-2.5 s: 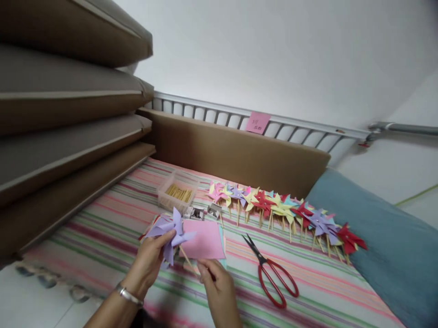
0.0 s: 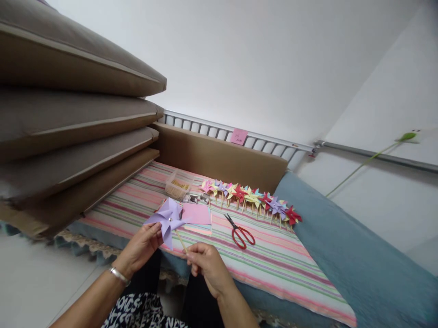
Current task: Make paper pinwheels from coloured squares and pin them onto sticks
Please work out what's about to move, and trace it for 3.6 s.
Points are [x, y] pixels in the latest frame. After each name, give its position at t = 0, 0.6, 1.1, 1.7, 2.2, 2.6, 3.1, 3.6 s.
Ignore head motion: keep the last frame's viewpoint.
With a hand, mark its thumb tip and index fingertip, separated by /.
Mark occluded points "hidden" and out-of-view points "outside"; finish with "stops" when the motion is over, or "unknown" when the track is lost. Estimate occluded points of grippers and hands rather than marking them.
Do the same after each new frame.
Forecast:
purple paper pinwheel on a stick: [168, 220] [171, 216] [172, 224] [173, 225] [169, 233] [173, 238] [179, 236] [188, 243]
left hand: [164, 223]/[164, 226] [159, 234]/[157, 229] [164, 233]/[165, 225] [170, 232]/[171, 224] [167, 231]/[167, 234] [177, 238]/[180, 235] [186, 231]/[185, 231] [196, 238]/[196, 237]
right hand: [185, 252]/[186, 254] [187, 247]/[189, 251] [188, 254]/[189, 257] [191, 260]/[190, 262] [195, 254]/[195, 257] [203, 249]/[201, 252] [195, 252]/[195, 237] [198, 250]/[197, 250]

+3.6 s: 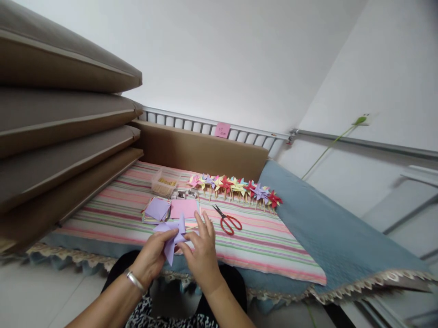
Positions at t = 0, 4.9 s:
purple paper pinwheel on a stick: [172, 236] [243, 190]
left hand: [180, 230]/[181, 229] [137, 239]/[142, 236]
right hand: [183, 241]/[182, 241] [218, 209]/[217, 210]

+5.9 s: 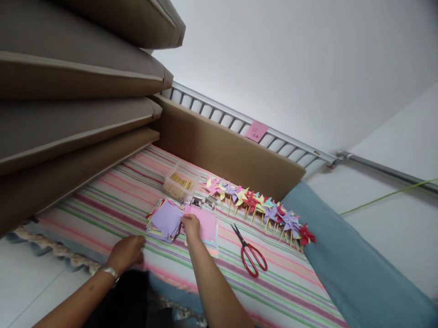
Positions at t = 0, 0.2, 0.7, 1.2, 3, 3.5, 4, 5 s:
red-handled scissors: [248, 251] [248, 251] [248, 251] [248, 251] [248, 251] [245, 251] [245, 272] outside
creased purple paper square: [167, 219] [166, 220] [165, 219] [164, 220] [174, 250] [177, 247] [188, 261] outside
left hand: [136, 256]/[139, 253] [136, 257]/[140, 252] [137, 255]/[140, 252] [135, 256]/[140, 253] [174, 255]/[172, 247] [178, 246]/[172, 242] [187, 260]/[181, 254] [201, 322]/[192, 313]
right hand: [183, 212]/[185, 209] [182, 213]/[184, 211] [182, 213]/[184, 212] [180, 213]/[182, 211] [204, 255]/[203, 257] [250, 261]/[250, 249] unknown

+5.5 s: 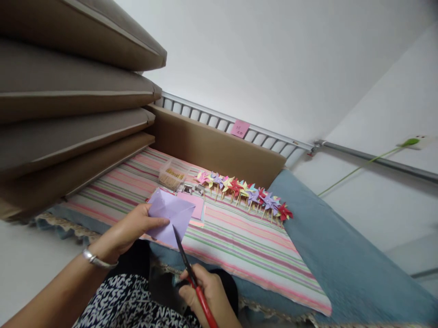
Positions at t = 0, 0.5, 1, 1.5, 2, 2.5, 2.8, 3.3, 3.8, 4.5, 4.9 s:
red-handled scissors: [195, 282] [193, 283] [196, 283] [227, 264] [216, 242] [204, 266] [199, 286] [198, 287] [198, 286] [219, 283] [212, 244]
creased purple paper square: [170, 219] [169, 219] [172, 219] [175, 236] [186, 236] [170, 223] [169, 224] [171, 227] [171, 226] [170, 225] [182, 251]
left hand: [172, 221]/[172, 221] [171, 222]/[171, 221] [175, 223]/[174, 220] [175, 238]/[178, 234] [178, 226]/[182, 224] [172, 225]/[172, 224] [172, 225]/[173, 223] [173, 228]/[175, 227] [174, 229]/[176, 226] [172, 228]/[173, 226] [184, 249]/[189, 245]
right hand: [178, 291]/[180, 285] [177, 290]/[179, 285] [181, 289]/[181, 286] [209, 261]/[211, 240] [198, 237]/[203, 223] [188, 263]/[189, 247] [185, 294]/[182, 282] [181, 294]/[180, 283] [182, 291]/[180, 284] [211, 286]/[203, 266] [198, 248]/[197, 229]

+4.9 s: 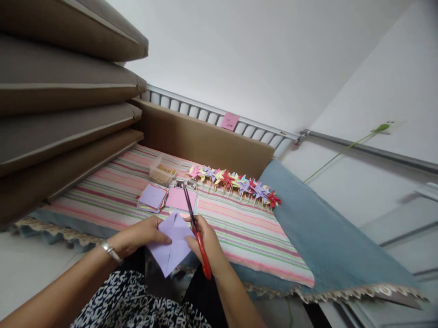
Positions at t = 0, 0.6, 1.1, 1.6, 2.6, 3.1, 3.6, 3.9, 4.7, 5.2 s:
red-handled scissors: [198, 233] [196, 242] [192, 276] [192, 277] [192, 275] [192, 275] [192, 276] [217, 250] [196, 240] [194, 277]
creased purple paper square: [171, 243] [165, 222] [162, 220] [164, 221] [164, 221] [164, 221] [155, 215] [164, 238] [170, 227] [161, 222]
left hand: [173, 241]/[179, 237] [169, 220]/[170, 218] [164, 219]/[166, 218] [165, 222]/[166, 219] [166, 221]/[168, 219] [165, 221]/[167, 219] [159, 216]/[160, 214] [164, 236]/[169, 233] [173, 226]/[176, 223] [161, 221]/[162, 219]
right hand: [188, 238]/[186, 221] [183, 240]/[186, 228] [181, 283]/[178, 278] [180, 285]/[178, 279] [180, 283]/[179, 281] [180, 281]/[178, 282] [191, 292]/[180, 275] [203, 250]/[203, 233] [185, 240]/[190, 222] [181, 288]/[179, 281]

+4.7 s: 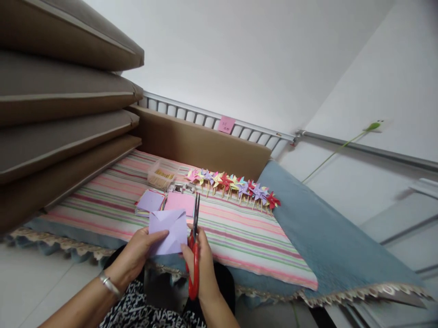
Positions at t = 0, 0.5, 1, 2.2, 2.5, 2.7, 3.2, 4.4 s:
red-handled scissors: [194, 244] [193, 282] [191, 289] [190, 288] [191, 287] [190, 287] [220, 269] hidden
creased purple paper square: [168, 231] [159, 227] [157, 229] [159, 230] [161, 230] [161, 231] [157, 235] [157, 229]
left hand: [170, 231]/[174, 228] [159, 226]/[160, 224] [159, 229]/[161, 225] [161, 229]/[163, 225] [162, 230]/[164, 226] [163, 231]/[165, 226] [158, 233]/[160, 230] [161, 228]/[161, 226]
right hand: [183, 245]/[189, 226] [180, 294]/[178, 287] [178, 299]/[177, 296] [177, 296]/[175, 296] [177, 295]/[177, 299] [177, 296]/[177, 300] [205, 269]/[205, 252] unknown

